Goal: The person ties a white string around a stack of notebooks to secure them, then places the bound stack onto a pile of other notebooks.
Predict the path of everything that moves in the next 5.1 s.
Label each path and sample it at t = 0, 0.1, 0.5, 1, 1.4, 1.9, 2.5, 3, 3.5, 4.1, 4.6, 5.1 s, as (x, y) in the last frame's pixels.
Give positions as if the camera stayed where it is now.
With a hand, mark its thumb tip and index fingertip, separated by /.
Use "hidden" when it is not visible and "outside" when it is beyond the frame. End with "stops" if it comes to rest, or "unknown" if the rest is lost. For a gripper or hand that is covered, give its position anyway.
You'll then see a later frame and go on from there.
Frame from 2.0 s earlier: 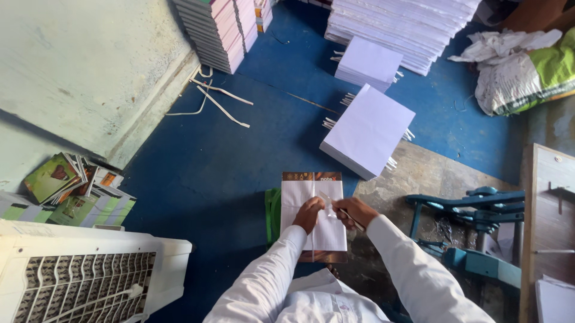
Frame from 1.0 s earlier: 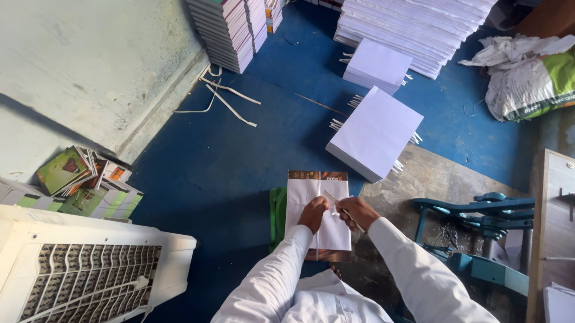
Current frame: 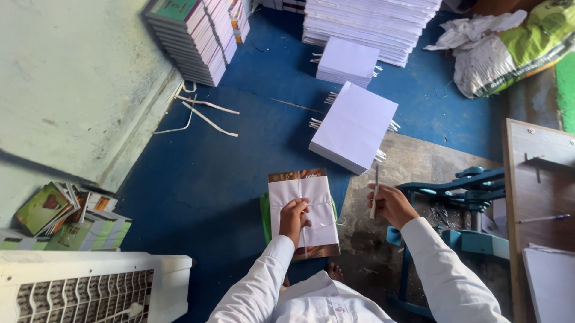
thin cutting blade: (375, 192) (381, 201) (468, 205) (523, 194) (542, 167) (548, 171) (548, 171) hidden hidden hidden hidden hidden
curly white string offcut: (336, 215) (338, 221) (350, 214) (361, 214) (364, 211) (368, 208) (357, 183) (349, 180) (340, 178) (331, 173) (360, 163) (339, 182)
left hand: (305, 203)/(311, 201) (312, 202)/(319, 202) (358, 197)/(363, 196) (378, 194)/(382, 194) (375, 193)/(380, 193) (379, 190)/(383, 189) (374, 166)/(380, 166) (326, 177)/(334, 177) (285, 148)/(306, 170) (325, 174)/(324, 181) (358, 159)/(359, 159) (331, 162)/(334, 161)
right hand: (376, 191)/(368, 186) (384, 197)/(381, 189) (463, 201)/(460, 206) (514, 186)/(514, 187) (537, 166)/(560, 175) (475, 171)/(476, 166) (347, 212)/(353, 189) (345, 178)/(343, 170) (340, 172)/(339, 160) (312, 196)/(315, 182) (307, 224)/(324, 212) (289, 203)/(306, 204)

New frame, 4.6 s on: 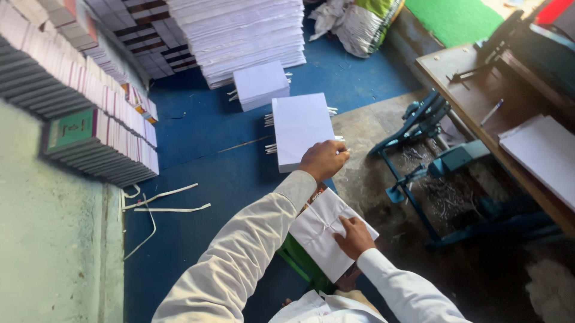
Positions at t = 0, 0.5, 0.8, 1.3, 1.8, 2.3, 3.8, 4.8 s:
string-tied notebook bundle with white top sheet: (331, 233) (324, 233) (327, 231) (322, 234) (329, 242) (362, 285) (337, 296) (209, 206)
curly white string offcut: (341, 157) (340, 183) (333, 188) (322, 194) (289, 208) (260, 246) (278, 213) hidden
left hand: (347, 155)/(345, 154) (332, 171)/(333, 169) (316, 184)/(318, 181) (299, 196)/(300, 192) (263, 223)/(269, 219) (200, 269)/(203, 279) (274, 306)/(282, 309) (168, 232)/(190, 224)
right hand: (335, 235)/(340, 215) (308, 229)/(321, 219) (318, 217)/(326, 216) (310, 222)/(320, 230) (320, 236)/(326, 237) (360, 284)/(363, 287) (339, 306)/(344, 307) (201, 217)/(203, 207)

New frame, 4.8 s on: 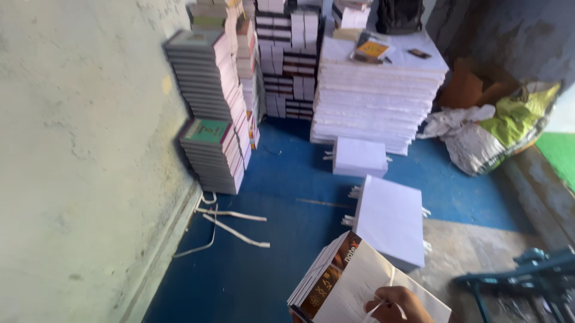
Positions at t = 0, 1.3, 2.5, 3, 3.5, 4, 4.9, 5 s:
string-tied notebook bundle with white top sheet: (368, 289) (323, 140) (321, 61) (322, 26) outside outside outside outside
left hand: (290, 286)/(308, 286) (268, 148)/(291, 155) (288, 71)/(302, 76) (288, 37)/(301, 44) (289, 17)/(301, 25) (286, 17)/(297, 24) (288, 24)/(298, 34) (287, 19)/(298, 28)
right hand: (371, 302)/(378, 293) (309, 110)/(314, 107) (313, 34)/(316, 36) outside/(317, 2) outside outside outside outside

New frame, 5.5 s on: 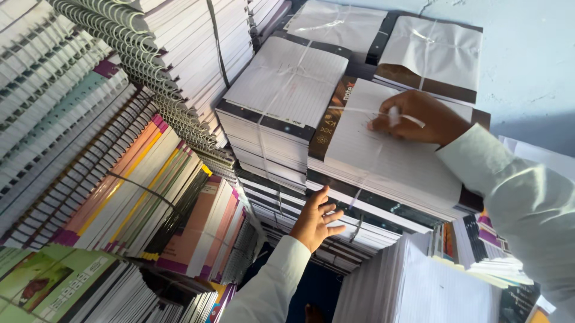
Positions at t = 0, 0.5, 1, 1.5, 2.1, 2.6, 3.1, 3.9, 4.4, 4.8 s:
string-tied notebook bundle with white top sheet: (395, 144) (393, 137) (398, 136) (395, 137) (390, 138) (391, 133) (391, 132) (393, 139) (396, 138) (404, 137)
left hand: (324, 190)/(324, 198) (323, 184)/(320, 186) (327, 202)/(314, 186) (329, 191)/(315, 183) (342, 178)/(313, 183) (368, 179)/(322, 158) (370, 174)/(323, 157) (385, 185)/(337, 157) (367, 189)/(332, 159) (366, 164)/(339, 128)
right hand: (373, 128)/(385, 130) (516, 129)/(506, 144) (419, 215)/(423, 199) (421, 220)/(420, 205) (418, 217)/(416, 204) (413, 210)/(415, 199) (414, 206)/(417, 194) (425, 198)/(427, 189) (488, 194)/(463, 169) (471, 184)/(519, 161)

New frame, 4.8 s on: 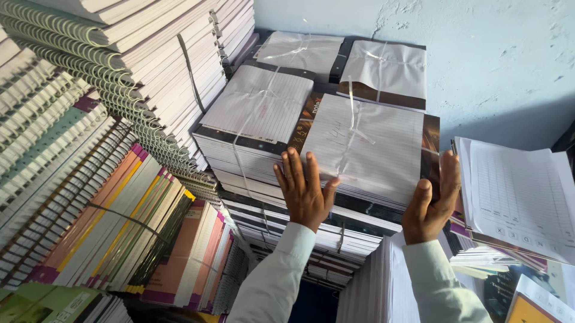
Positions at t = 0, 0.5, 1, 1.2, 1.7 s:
string-tied notebook bundle with white top sheet: (364, 151) (365, 150) (360, 140) stops
left hand: (337, 181)/(308, 152) (337, 180)/(307, 151) (319, 206)/(294, 182) (320, 223)/(302, 197) (353, 243)/(348, 231)
right hand: (425, 181)/(458, 156) (429, 178)/(443, 154) (397, 197)/(411, 177) (397, 207)/(403, 189) (421, 245)/(432, 230)

